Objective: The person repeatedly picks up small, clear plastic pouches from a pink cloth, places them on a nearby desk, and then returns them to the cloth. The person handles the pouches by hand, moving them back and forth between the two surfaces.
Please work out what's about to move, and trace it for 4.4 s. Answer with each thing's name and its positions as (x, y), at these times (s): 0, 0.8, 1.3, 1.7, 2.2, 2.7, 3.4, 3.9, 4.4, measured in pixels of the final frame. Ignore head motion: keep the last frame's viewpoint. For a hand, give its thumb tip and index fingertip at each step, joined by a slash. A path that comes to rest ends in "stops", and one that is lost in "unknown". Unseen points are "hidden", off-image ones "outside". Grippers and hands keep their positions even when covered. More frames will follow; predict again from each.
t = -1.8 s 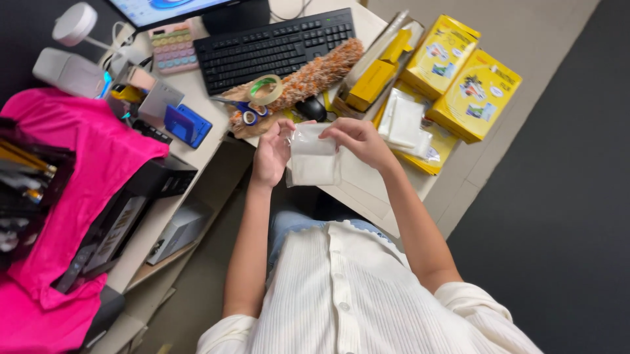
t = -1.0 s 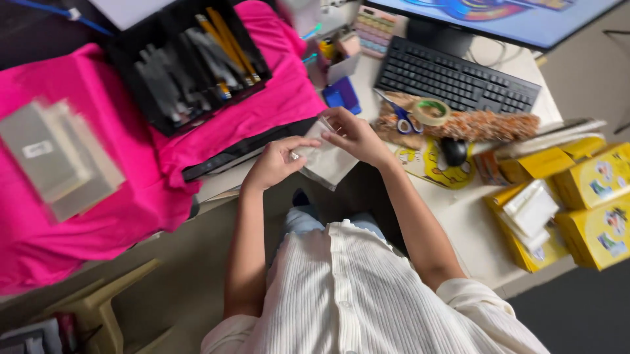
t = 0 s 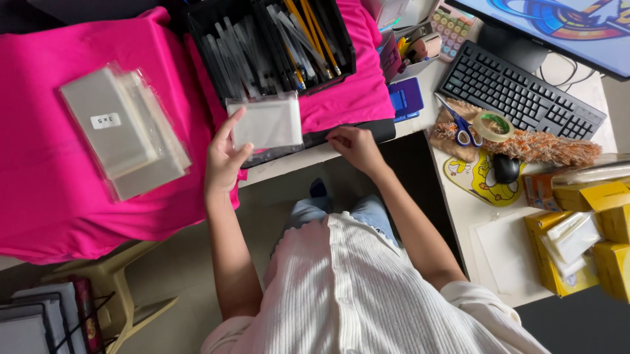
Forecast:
clear plastic pouch pack: (266, 125) (266, 125) (285, 110) (303, 103) (310, 103) (312, 105) (301, 104) (250, 105) (187, 156)
left hand: (254, 145)/(240, 110) (256, 146)/(245, 114) (281, 137)/(267, 104) (296, 135)/(286, 104) (303, 134)/(294, 103) (312, 142)/(294, 116) (287, 125)/(276, 108) (239, 125)/(224, 118) (147, 171)/(147, 155)
right hand: (331, 143)/(329, 138) (313, 138)/(311, 141) (319, 116)/(317, 118) (307, 121)/(304, 125) (311, 119)/(308, 126) (309, 119)/(311, 127) (299, 127)/(321, 132) (262, 162)/(258, 135) (223, 165)/(195, 157)

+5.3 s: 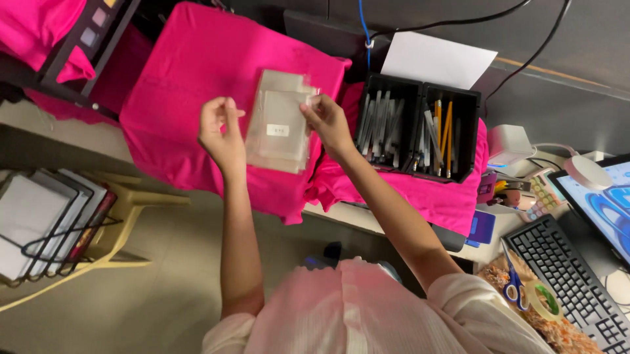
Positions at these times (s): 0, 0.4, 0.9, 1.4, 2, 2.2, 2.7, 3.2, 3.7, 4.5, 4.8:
clear plastic pouch pack: (282, 120) (273, 107) (276, 113) (276, 113) (276, 113) (276, 113) (276, 113) (276, 113) (276, 113) (276, 113) hidden
clear plastic pouch pack: outside outside outside outside outside outside outside outside outside (311, 167) (259, 114)
left hand: (230, 102)/(229, 101) (290, 134)/(273, 101) (304, 141)/(302, 106) (465, 252)/(500, 229) outside outside outside outside outside (304, 195)/(285, 164) (260, 146)/(245, 120)
right hand: (301, 108)/(304, 112) (282, 107)/(285, 80) (308, 139)/(315, 107) (473, 254)/(509, 234) outside outside outside outside outside (320, 189)/(328, 165) (276, 138)/(287, 114)

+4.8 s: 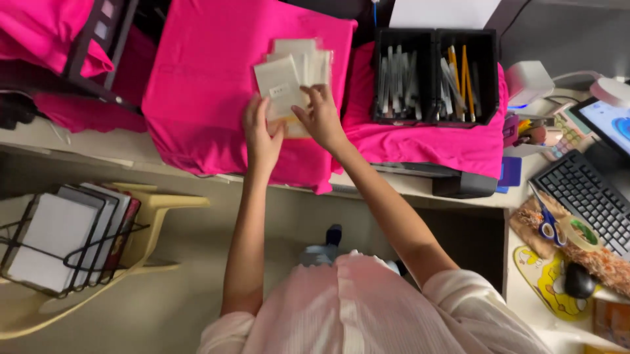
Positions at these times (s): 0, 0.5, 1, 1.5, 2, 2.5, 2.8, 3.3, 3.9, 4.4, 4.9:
clear plastic pouch pack: (280, 87) (283, 73) (300, 76) (300, 76) (300, 76) (300, 76) (300, 76) (300, 76) (300, 76) (300, 76) hidden
narrow clear plastic pouch pack: outside outside outside outside outside outside outside outside (568, 252) (447, 152) (294, 73)
left hand: (282, 123)/(265, 97) (280, 113)/(276, 82) (411, 155)/(426, 128) (576, 288)/(613, 279) outside outside outside/(606, 348) outside (543, 239)/(543, 228) (412, 174)/(424, 162) (288, 117)/(285, 100)
right hand: (297, 113)/(304, 86) (313, 129)/(311, 105) (418, 155)/(432, 133) (583, 290)/(611, 284) outside outside outside outside (569, 263)/(564, 256) (438, 163)/(423, 151) (297, 97)/(302, 77)

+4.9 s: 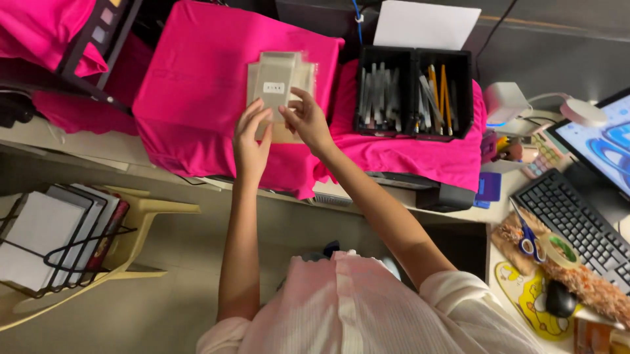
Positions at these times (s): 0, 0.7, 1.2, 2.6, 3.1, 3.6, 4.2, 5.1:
narrow clear plastic pouch pack: (276, 85) (285, 73) hidden hidden hidden hidden hidden hidden
left hand: (270, 126)/(267, 110) (346, 138)/(350, 121) (539, 264)/(554, 252) outside outside outside (587, 353)/(585, 344) (576, 346)/(578, 338)
right hand: (280, 108)/(286, 90) (354, 138)/(358, 120) (532, 259)/(543, 253) outside outside outside outside outside

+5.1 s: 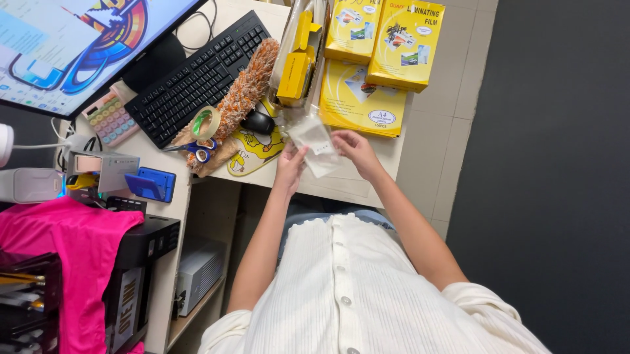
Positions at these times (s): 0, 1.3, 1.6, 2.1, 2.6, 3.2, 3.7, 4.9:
small clear plastic pouch pack: (314, 144) (323, 151) (325, 156) (325, 158) (319, 156) (285, 167) (185, 234) outside
left hand: (305, 147)/(303, 136) (307, 138)/(311, 130) (310, 140)/(312, 134) (302, 138)/(308, 140) (292, 134)/(302, 142) (270, 149)/(280, 146) (193, 205)/(196, 200) (126, 351)/(132, 337)
right hand: (337, 138)/(333, 134) (339, 136)/(341, 135) (338, 133)/(339, 128) (336, 137)/(347, 129) (325, 152)/(326, 136) (301, 158)/(305, 148) (217, 183)/(217, 181) outside

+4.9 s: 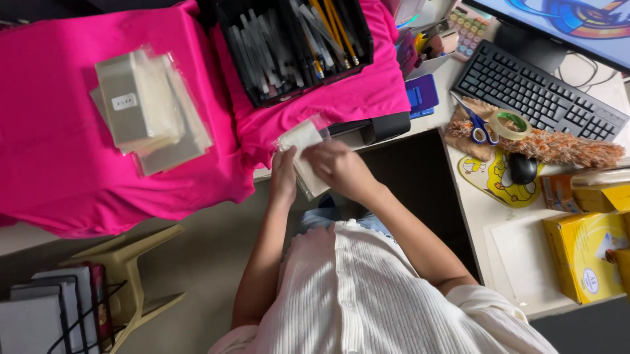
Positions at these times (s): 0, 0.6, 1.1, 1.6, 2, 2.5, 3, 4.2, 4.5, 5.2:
small clear plastic pouch pack: (306, 155) (281, 192) (285, 184) (292, 187) (301, 187) (308, 186) (311, 186) (310, 175) (304, 175) (305, 182)
left hand: (291, 150)/(295, 146) (264, 179)/(265, 172) (266, 170)/(269, 167) (276, 172)/(276, 175) (289, 171)/(285, 174) (298, 169)/(299, 166) (302, 168)/(298, 159) (287, 164)/(295, 159) (284, 164)/(292, 160) (290, 170)/(298, 167)
right hand: (313, 169)/(306, 157) (300, 186)/(288, 176) (321, 134)/(316, 144) (322, 142)/(317, 143) (307, 168)/(304, 165) (306, 171)/(312, 164) (306, 168)/(313, 160) (315, 152)/(307, 152) (323, 151)/(323, 134) (304, 176)/(299, 168)

